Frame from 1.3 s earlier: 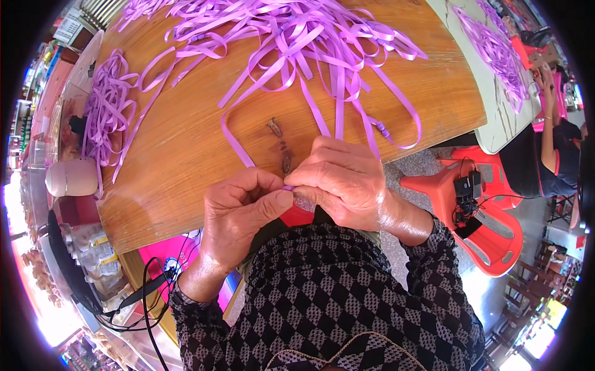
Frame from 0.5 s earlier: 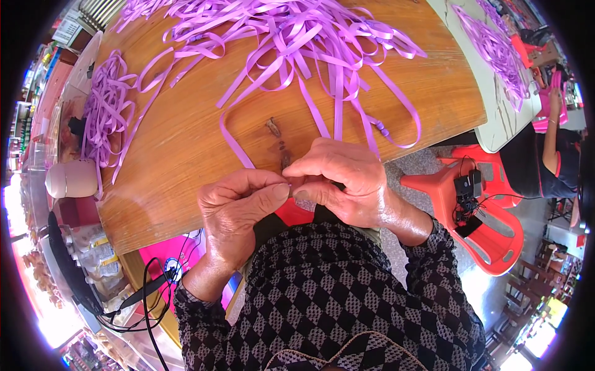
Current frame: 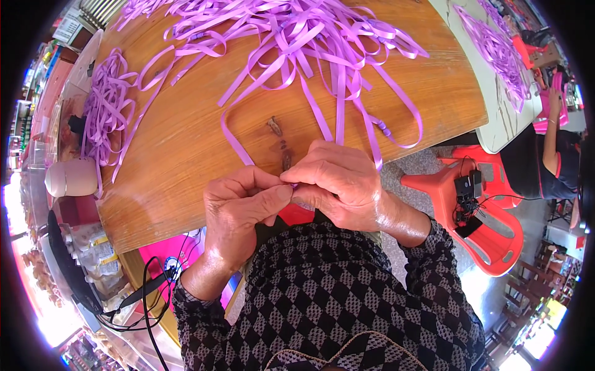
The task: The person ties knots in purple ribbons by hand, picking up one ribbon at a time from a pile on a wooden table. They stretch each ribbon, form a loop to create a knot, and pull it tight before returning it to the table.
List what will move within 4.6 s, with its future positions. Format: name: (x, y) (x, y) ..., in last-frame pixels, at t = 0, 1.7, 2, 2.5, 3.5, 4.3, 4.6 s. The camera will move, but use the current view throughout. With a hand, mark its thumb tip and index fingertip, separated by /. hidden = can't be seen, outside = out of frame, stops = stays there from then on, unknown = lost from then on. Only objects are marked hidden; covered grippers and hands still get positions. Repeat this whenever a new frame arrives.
purple ribbon with beads: (295, 185) (291, 207) (292, 207) (268, 204) (191, 191) (254, 118) (273, 112)
left hand: (285, 184)/(285, 189) (275, 214)/(272, 207) (278, 211)/(275, 207) (291, 228)/(288, 227) (92, 116)/(106, 112) (75, 103)/(76, 113) (108, 113)/(102, 110)
right hand: (292, 195)/(291, 175) (308, 210)/(302, 189) (300, 212)/(289, 195) (310, 229)/(303, 213) (235, 250)/(212, 210) (375, 120)/(369, 124) (424, 114)/(423, 114)

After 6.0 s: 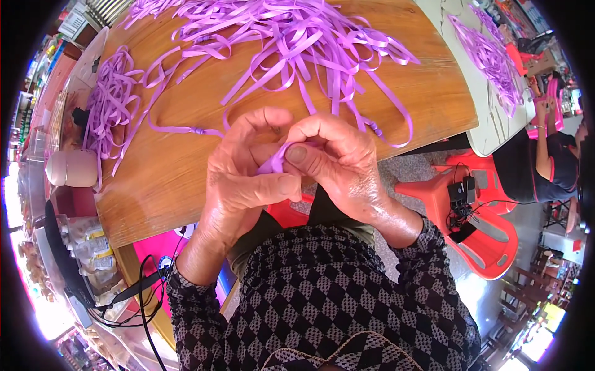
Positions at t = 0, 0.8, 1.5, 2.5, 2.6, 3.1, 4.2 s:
purple ribbon with beads: (212, 133) (217, 133) (214, 151) stops
left hand: (301, 182)/(284, 119) (281, 167)/(285, 151) (271, 170)/(277, 181) (268, 165)/(281, 165) (271, 167)/(287, 161) (288, 167)/(288, 158) (294, 197)/(286, 164)
right hand: (291, 154)/(290, 147) (293, 161)/(287, 151) (294, 173)/(291, 160) (304, 164)/(309, 157) (302, 167)/(305, 159) (305, 164)/(305, 161) (302, 181)/(310, 179)

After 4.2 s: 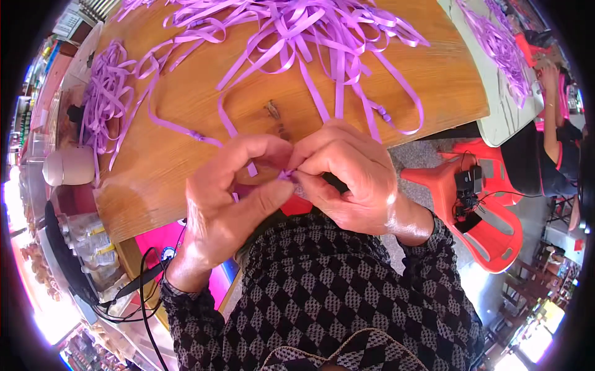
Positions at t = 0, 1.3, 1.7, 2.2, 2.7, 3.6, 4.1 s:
purple ribbon with beads: (208, 140) (192, 150) (193, 152) (193, 158) (190, 163) stops
left hand: (293, 190)/(284, 152) (285, 173)/(286, 168) (288, 172)/(290, 167) (292, 174)/(294, 166) (286, 170)/(285, 166) (288, 180)/(285, 180) (294, 192)/(282, 173)
right hand: (303, 171)/(311, 169) (305, 171)/(312, 156) (300, 171)/(304, 156) (303, 167)/(308, 154) (301, 176)/(301, 158) (303, 180)/(309, 170) (306, 177)/(306, 173)

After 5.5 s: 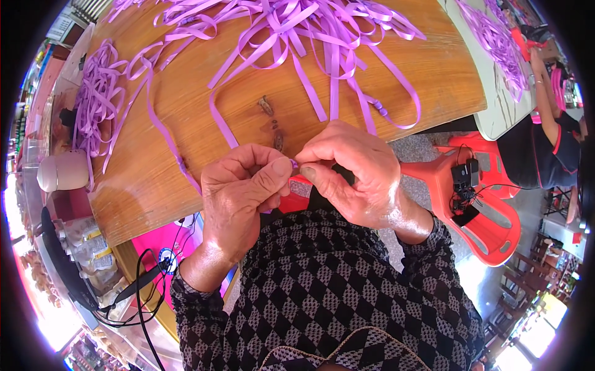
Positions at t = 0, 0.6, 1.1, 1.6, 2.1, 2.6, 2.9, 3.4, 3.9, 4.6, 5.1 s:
left hand: (282, 156)/(286, 165) (285, 155)/(286, 163) (283, 151)/(283, 163) (296, 168)/(298, 161) (298, 173)/(296, 163) (296, 175)/(293, 168) (292, 172)/(291, 167) (296, 176)/(297, 178) (286, 182)/(286, 181) (284, 187)/(283, 188) (280, 183)/(280, 183)
right hand: (308, 164)/(310, 156) (313, 157)/(312, 150) (307, 161)/(310, 152) (313, 160)/(315, 158) (311, 165)/(312, 162) (309, 171)/(309, 166) (311, 171)/(312, 156) (302, 184)/(306, 166) (306, 193)/(313, 171) (309, 193)/(310, 180) (313, 174)/(301, 165)

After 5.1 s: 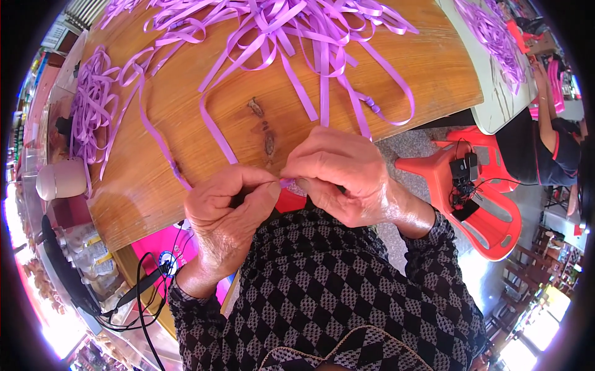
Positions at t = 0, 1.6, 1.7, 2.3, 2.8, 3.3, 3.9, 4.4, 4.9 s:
purple ribbon with beads: (177, 171) (190, 203) (188, 204) (249, 154) (239, 152) (251, 147) (265, 104) (269, 106) (266, 122)
left hand: (272, 185)/(272, 185) (285, 194)/(280, 189) (282, 190)/(276, 184) (238, 161)/(235, 156) (228, 164)/(229, 158) (216, 171)/(217, 176) (122, 189)/(123, 192) (98, 210)/(99, 213) (77, 206)/(84, 210)
right hand: (305, 175)/(292, 166) (354, 150)/(341, 139) (369, 135)/(357, 122) (257, 158)/(238, 130) (254, 159)/(233, 128) (299, 132)/(288, 125) (446, 68)/(448, 59) (462, 72)/(463, 65) (464, 68)/(458, 59)

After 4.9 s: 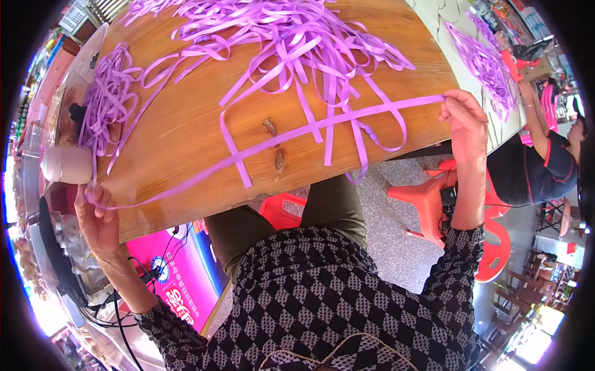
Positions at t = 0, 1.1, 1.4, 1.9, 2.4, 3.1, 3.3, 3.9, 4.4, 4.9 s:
purple ribbon with beads: (281, 139) (264, 156) (289, 145) (297, 212) (251, 168) (250, 178) (309, 193) (300, 138) (289, 145) (268, 150)
left hand: (82, 194)/(88, 199) (124, 174)/(120, 164) (311, 183)/(306, 124) (310, 160)/(308, 158) (307, 180)/(304, 179) (304, 190)/(300, 185) (294, 201)/(291, 198) (160, 198)/(156, 194) (129, 200)/(128, 194) (96, 195)/(98, 190)
right hand: (451, 100)/(447, 92) (424, 99)/(419, 86) (329, 164)/(328, 134) (324, 164)/(318, 138) (319, 168)/(323, 159) (334, 163)/(332, 150) (406, 119)/(391, 123) (488, 90)/(485, 90) (492, 102)/(489, 101) (483, 116)/(479, 115)

